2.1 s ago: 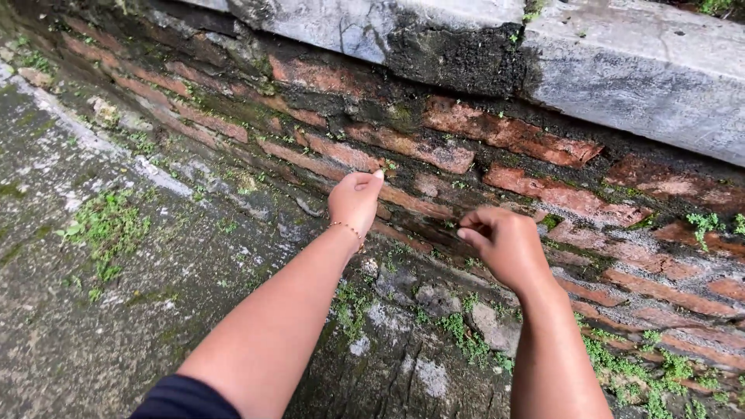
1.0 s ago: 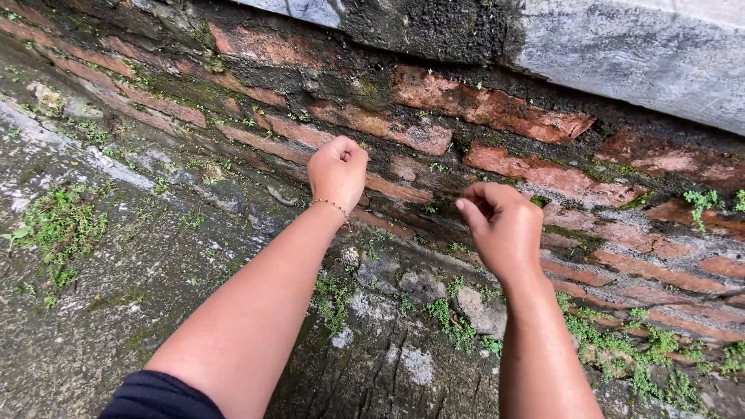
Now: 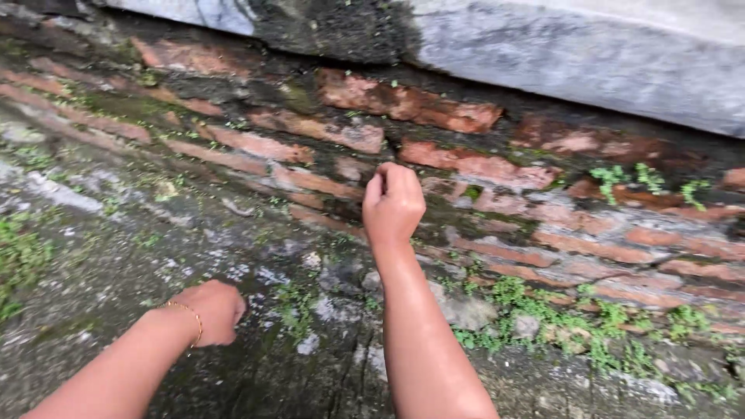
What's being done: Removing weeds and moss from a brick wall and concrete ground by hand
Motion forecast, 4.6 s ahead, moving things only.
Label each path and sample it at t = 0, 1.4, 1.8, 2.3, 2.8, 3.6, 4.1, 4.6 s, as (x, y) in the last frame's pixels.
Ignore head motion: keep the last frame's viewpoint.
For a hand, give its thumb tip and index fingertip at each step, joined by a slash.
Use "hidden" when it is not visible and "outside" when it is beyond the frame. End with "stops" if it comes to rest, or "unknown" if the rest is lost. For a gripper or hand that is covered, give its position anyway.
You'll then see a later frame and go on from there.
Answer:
left hand: (225, 333)/(229, 334) (414, 304)/(417, 293) (416, 306)/(421, 293) (406, 307)/(411, 295) (419, 308)/(424, 296) (421, 311)/(427, 300) (432, 319)/(438, 308) (452, 319)/(457, 311)
right hand: (384, 174)/(379, 172) (613, 182)/(616, 179) (614, 176)/(628, 175) (617, 174)/(623, 177) (633, 186)/(642, 185) (627, 177)/(630, 178) (602, 189)/(614, 191) (609, 181)/(613, 181)

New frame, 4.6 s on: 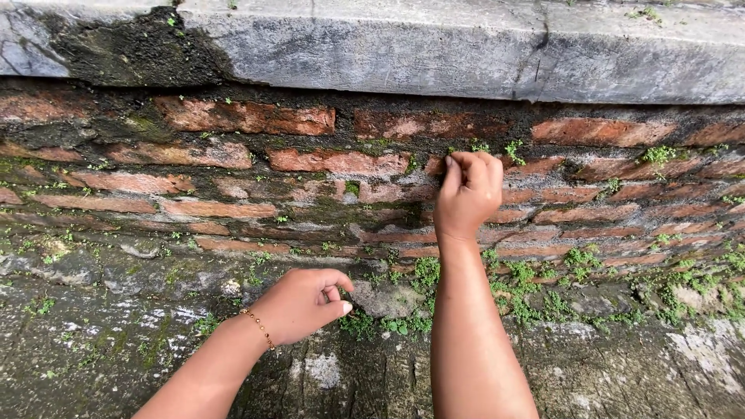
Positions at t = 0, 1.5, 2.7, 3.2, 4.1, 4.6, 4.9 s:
small green weed sprig: (513, 150) (517, 150) (478, 144) hidden hidden hidden hidden
left hand: (346, 308)/(352, 299) (448, 200)/(448, 178) (437, 200)/(441, 179) (323, 270)/(309, 284) (252, 288)/(255, 284) (205, 302)/(213, 291) (179, 304)/(188, 291)
right hand: (455, 155)/(456, 155) (520, 156)/(526, 160) (469, 154)/(470, 155) (336, 299)/(334, 299) (306, 385)/(310, 378) (265, 365)/(267, 361) (278, 353)/(283, 347)

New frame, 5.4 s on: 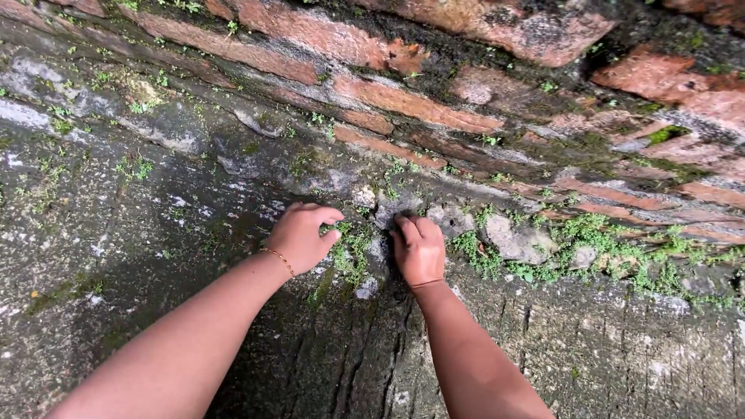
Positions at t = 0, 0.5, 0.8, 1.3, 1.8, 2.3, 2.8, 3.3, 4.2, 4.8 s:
left hand: (333, 232)/(340, 219) (350, 231)/(357, 216) (357, 235)/(364, 219) (358, 247)/(367, 229) (358, 243)/(365, 223) (371, 242)/(380, 223) (414, 252)/(426, 240) (428, 251)/(420, 234) (426, 241)/(418, 236) (439, 258)/(438, 259)
right hand: (394, 233)/(397, 220) (399, 228)/(397, 231) (388, 253)/(389, 255) (463, 260)/(474, 255) (458, 240)/(470, 235) (460, 247)/(461, 248) (445, 301)/(461, 286) (453, 313)/(490, 300) (456, 312)/(477, 307) (461, 313)/(469, 314)

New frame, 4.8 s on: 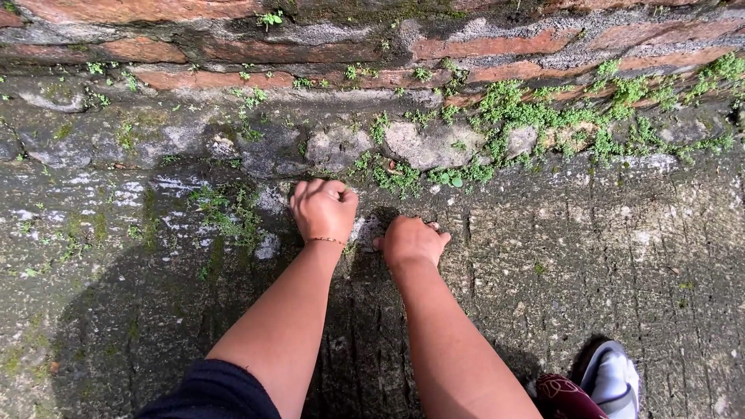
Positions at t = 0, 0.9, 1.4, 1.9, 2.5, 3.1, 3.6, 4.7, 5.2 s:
small-leaved weed clump: (397, 178) (397, 178) (397, 178) (397, 178) (397, 178) (397, 178) (397, 178) (401, 172) (414, 192)
left hand: (347, 194)/(345, 195) (329, 181)/(318, 181) (323, 178)/(321, 179) (344, 214)/(343, 213) (340, 186)/(330, 183) (350, 199)/(346, 201) (347, 228)/(347, 224) (352, 224)/(349, 208) (353, 222)/(350, 206)
right hand: (379, 246)/(393, 244) (379, 244)/(396, 242) (378, 246)/(395, 243) (376, 248)/(394, 243) (379, 247)/(395, 244) (379, 246)/(392, 243) (408, 210)/(423, 200) (404, 183)/(409, 184) (423, 196)/(424, 195)

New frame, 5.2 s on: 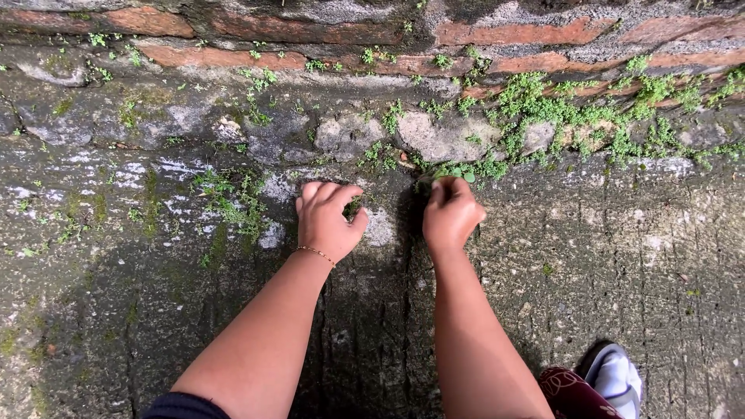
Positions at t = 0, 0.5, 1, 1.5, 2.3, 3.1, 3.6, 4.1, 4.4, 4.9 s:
round-leaved weed clump: (471, 171) (471, 171) (471, 171) (471, 171) (471, 171) (445, 174) (464, 173) (483, 172) (469, 175) (456, 169)
left hand: (362, 212)/(359, 195) (376, 215)/(383, 203) (369, 214)/(374, 199) (369, 214)/(374, 198) (365, 233)/(358, 217) (431, 235)/(427, 219) (442, 219)/(437, 203) (412, 203)/(407, 191) (424, 230)/(418, 217) (425, 234)/(419, 222)
right hand: (434, 188)/(435, 187) (421, 192)/(429, 186) (413, 185)/(411, 163) (425, 177)/(420, 176) (373, 213)/(370, 203) (432, 177)/(446, 175) (460, 177)/(469, 178) (440, 210)/(447, 201) (453, 188)/(475, 174) (452, 176)/(459, 177)

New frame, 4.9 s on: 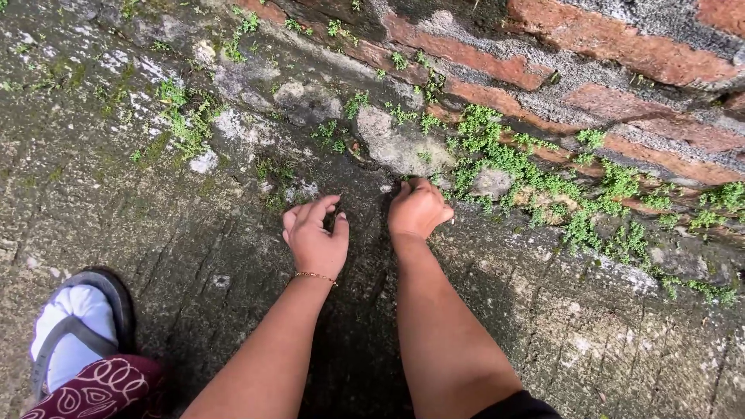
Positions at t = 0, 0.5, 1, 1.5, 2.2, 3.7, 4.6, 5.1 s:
left hand: (341, 219)/(337, 202) (334, 204)/(330, 187) (371, 215)/(372, 197) (376, 217)/(377, 198) (341, 186)/(337, 167) (402, 277)/(407, 230) (378, 265)/(388, 229) (375, 267)/(394, 229)
right hand: (403, 185)/(409, 189) (337, 206)/(344, 203) (415, 195)/(444, 195) (432, 194)/(438, 196) (339, 206)/(341, 197) (425, 163)/(426, 158) (361, 124)/(361, 99) (358, 110)/(356, 105)

